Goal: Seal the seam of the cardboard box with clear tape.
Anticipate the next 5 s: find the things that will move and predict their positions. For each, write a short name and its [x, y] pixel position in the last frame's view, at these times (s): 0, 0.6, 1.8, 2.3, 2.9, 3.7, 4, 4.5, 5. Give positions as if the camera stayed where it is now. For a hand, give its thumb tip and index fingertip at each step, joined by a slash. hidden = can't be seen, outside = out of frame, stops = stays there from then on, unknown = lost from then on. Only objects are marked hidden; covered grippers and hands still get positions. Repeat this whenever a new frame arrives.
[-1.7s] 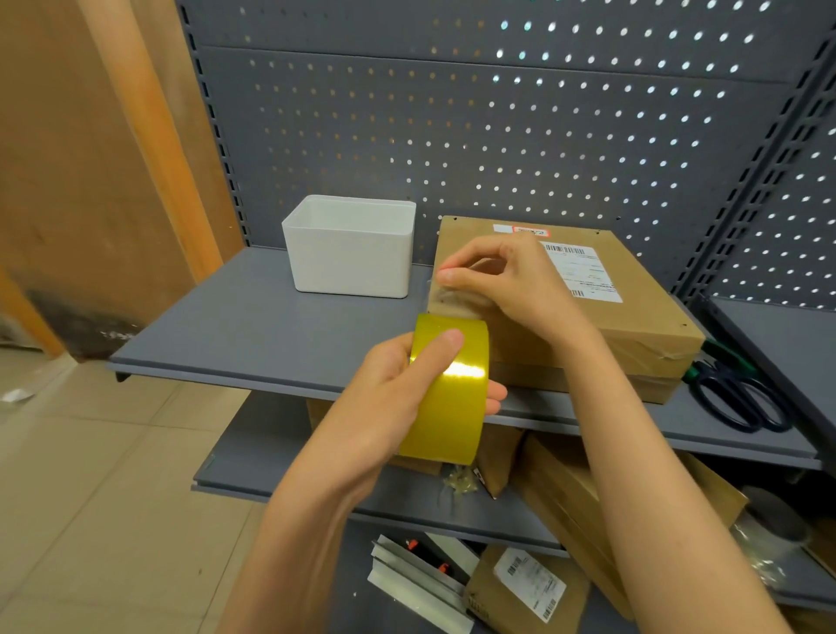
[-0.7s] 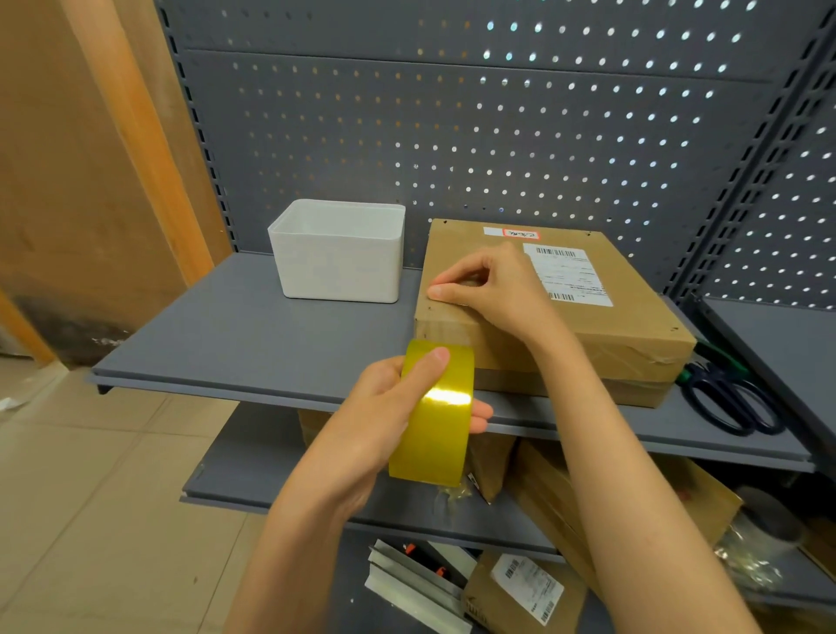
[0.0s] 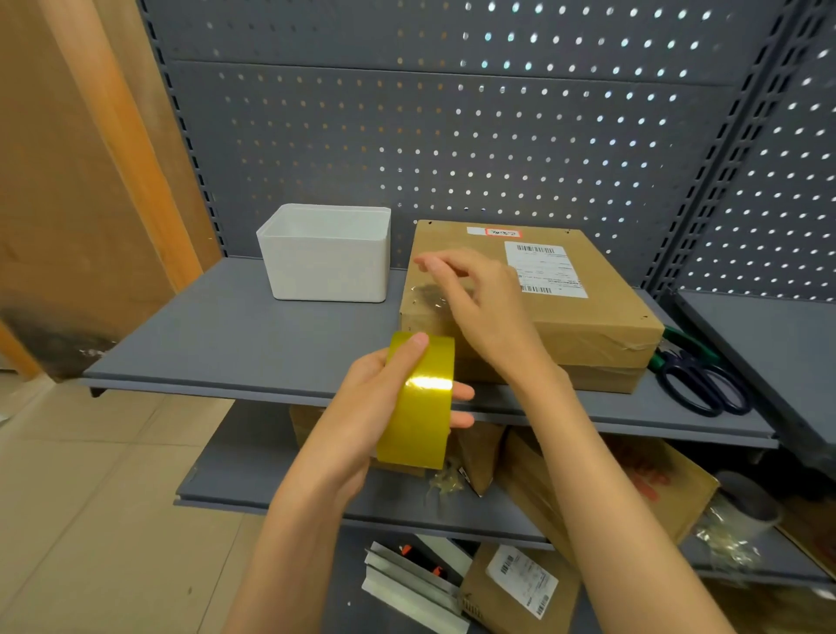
yellowish packing tape roll: [417, 400] [418, 406] [413, 455] stops
navy-handled scissors: [694, 375] [694, 375] [694, 375] [694, 375] [694, 375] [694, 375] [694, 375] [690, 370] [719, 318]
left hand: [428, 332]/[450, 352] [430, 342]/[449, 370] [421, 383]/[443, 414] [421, 377]/[399, 366] [412, 371]/[409, 363] [407, 372]/[410, 360] [413, 371]/[411, 359] [420, 376]/[412, 363] [414, 372]/[411, 370]
right hand: [430, 255]/[413, 265] [415, 300]/[397, 284] [409, 301]/[406, 271] [409, 300]/[408, 268] [409, 300]/[407, 267] [408, 299]/[407, 266] [471, 279]/[469, 259] [692, 373]/[711, 372] [716, 326]/[721, 337]

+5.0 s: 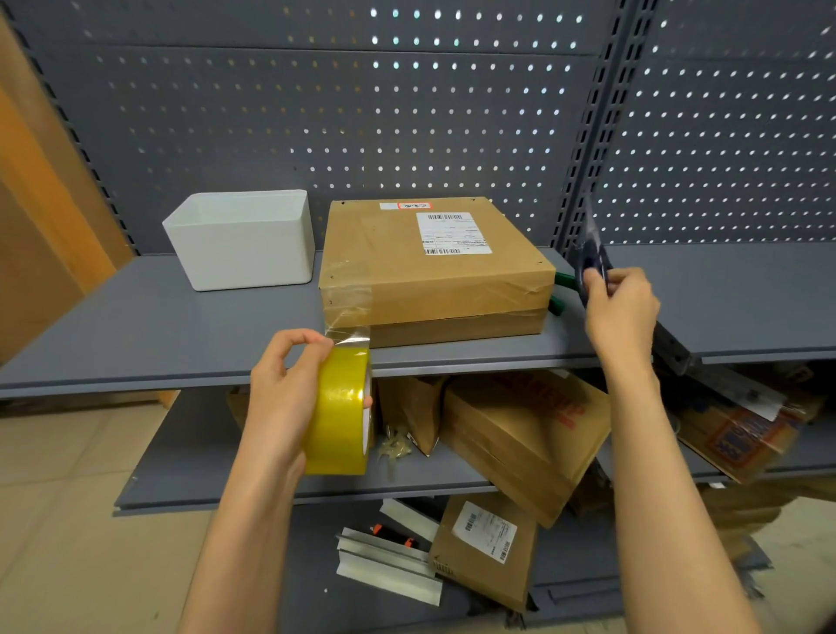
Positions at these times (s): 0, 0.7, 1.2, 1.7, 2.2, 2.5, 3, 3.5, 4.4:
yellowish packing tape roll: [337, 409] [339, 408] [338, 409] [335, 409] [334, 409] [333, 411] [330, 424] [281, 404] [315, 394]
navy-handled scissors: [593, 256] [455, 356] [425, 376] [418, 372] [417, 374] [418, 376] [415, 389] [379, 374] [581, 327]
left hand: [331, 335]/[327, 332] [327, 335]/[327, 335] [326, 333]/[326, 334] [324, 333]/[326, 332] [327, 335]/[325, 335] [327, 334]/[326, 337] [319, 349]/[323, 351] [272, 330]/[266, 313] [304, 325]/[292, 346]
right hand: [595, 265]/[602, 274] [444, 387]/[463, 358] [411, 401]/[427, 383] [409, 391]/[420, 385] [411, 394]/[425, 391] [413, 395]/[424, 393] [406, 410]/[424, 409] [368, 403]/[388, 391] [585, 325]/[606, 325]

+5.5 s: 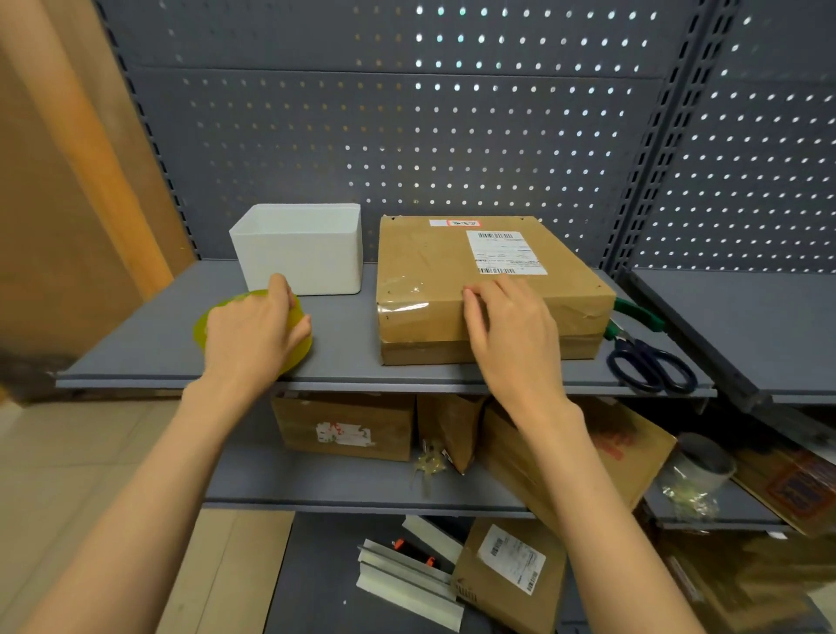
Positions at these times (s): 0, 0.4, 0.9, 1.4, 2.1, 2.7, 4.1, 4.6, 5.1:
flat cardboard box with shipping label and red sticker: [485, 288] [485, 288] [485, 288] [485, 288] [485, 288] [485, 288] [485, 288] [483, 287] [474, 222]
left hand: [305, 312]/[276, 304] [348, 295]/[337, 263] [386, 308]/[393, 273] [400, 308]/[405, 269] [403, 342]/[400, 270] [392, 311]/[394, 284] [327, 325]/[328, 295] [399, 286]/[404, 303] [323, 251]/[336, 240]
right hand: [473, 290]/[470, 293] [436, 285]/[431, 277] [411, 297]/[402, 276] [406, 304]/[406, 281] [405, 333]/[398, 269] [398, 306]/[398, 279] [518, 281]/[518, 265] [589, 299]/[603, 291] [636, 271]/[604, 261]

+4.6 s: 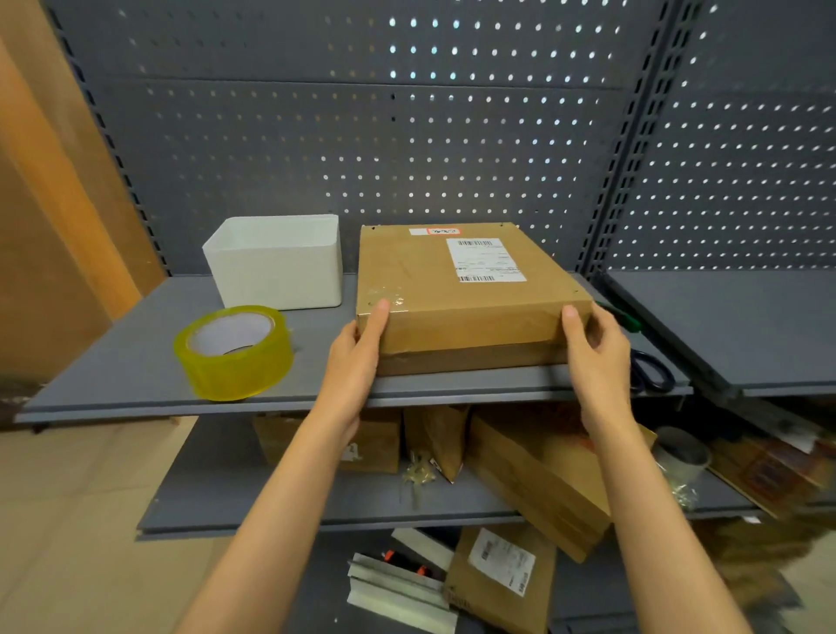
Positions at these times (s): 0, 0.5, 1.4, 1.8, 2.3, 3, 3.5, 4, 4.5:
yellowish packing tape roll: [234, 352] [234, 352] [234, 352] [234, 352] [234, 352] [234, 352] [234, 352] [234, 348] [299, 321]
flat cardboard box with shipping label and red sticker: [466, 297] [456, 235] [490, 208] [459, 293] [454, 308] [453, 296] stops
left hand: [383, 299]/[387, 315] [303, 268]/[316, 256] [379, 277]/[357, 236] [345, 289]/[365, 286] [347, 292]/[372, 298] [348, 275]/[372, 287] [308, 317]/[291, 288] [279, 352]/[251, 330] [308, 285]/[309, 275]
right hand: [569, 304]/[582, 295] [615, 279]/[583, 268] [660, 254]/[656, 260] [596, 308]/[567, 304] [578, 305]/[551, 313] [572, 290]/[548, 304] [553, 286]/[554, 259] [441, 330]/[436, 309] [360, 276]/[348, 246]

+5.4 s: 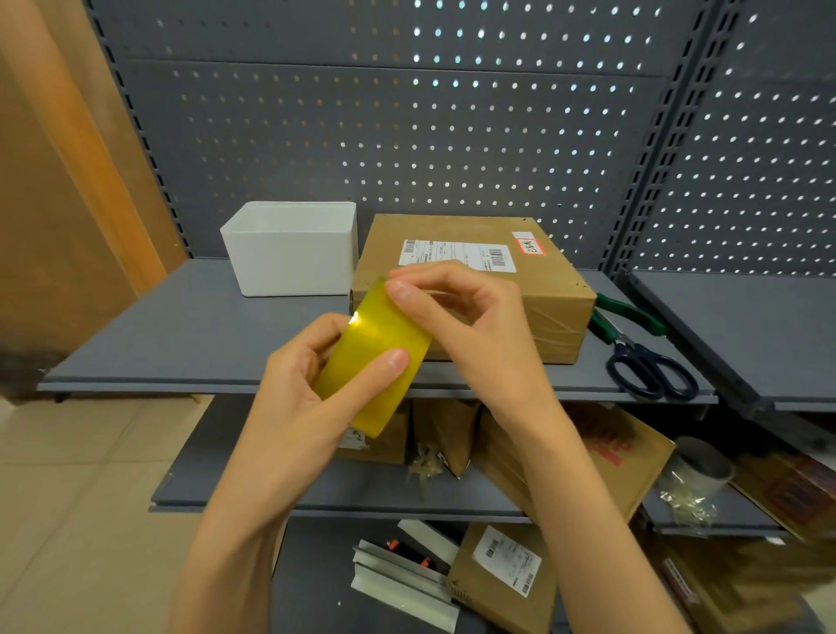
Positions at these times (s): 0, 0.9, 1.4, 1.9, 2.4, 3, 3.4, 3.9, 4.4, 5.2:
yellowish packing tape roll: [372, 356] [367, 416] [382, 426] [360, 426] [360, 378] [361, 357] [363, 358] [357, 360] [358, 361] [363, 389]
left hand: [402, 359]/[401, 333] [409, 369]/[413, 392] [415, 376]/[420, 379] [389, 351]/[401, 392] [377, 323]/[399, 333] [367, 308]/[399, 320] [366, 311]/[396, 321] [360, 310]/[393, 319] [369, 316]/[395, 325] [374, 326]/[397, 354]
right hand: [393, 292]/[384, 282] [404, 329]/[405, 324] [407, 318]/[400, 322] [362, 274]/[366, 283] [361, 246]/[363, 254] [363, 251]/[365, 259] [362, 254]/[365, 263] [379, 242]/[372, 241] [367, 276]/[350, 265] [370, 280]/[348, 266]

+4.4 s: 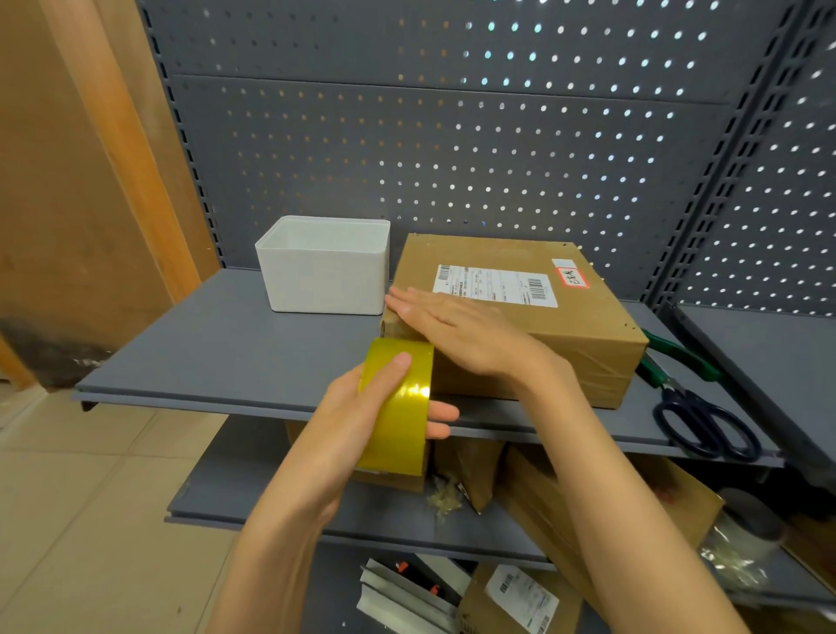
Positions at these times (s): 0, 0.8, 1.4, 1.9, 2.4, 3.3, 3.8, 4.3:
yellowish packing tape roll: [395, 407] [394, 434] [391, 459] [391, 457] [389, 458] [385, 452] stops
navy-handled scissors: [696, 417] [696, 417] [696, 417] [696, 417] [696, 417] [677, 411] [696, 400] [570, 366]
left hand: [406, 352]/[430, 360] [410, 362]/[431, 391] [405, 390]/[395, 407] [398, 366]/[382, 373] [397, 368]/[384, 366] [390, 363]/[397, 367] stops
right hand: [401, 303]/[383, 289] [405, 307]/[382, 289] [384, 323]/[381, 286] [392, 314]/[383, 283] [398, 307]/[385, 283] [699, 378]/[704, 368] [707, 403]/[732, 392] [544, 393]/[595, 372]

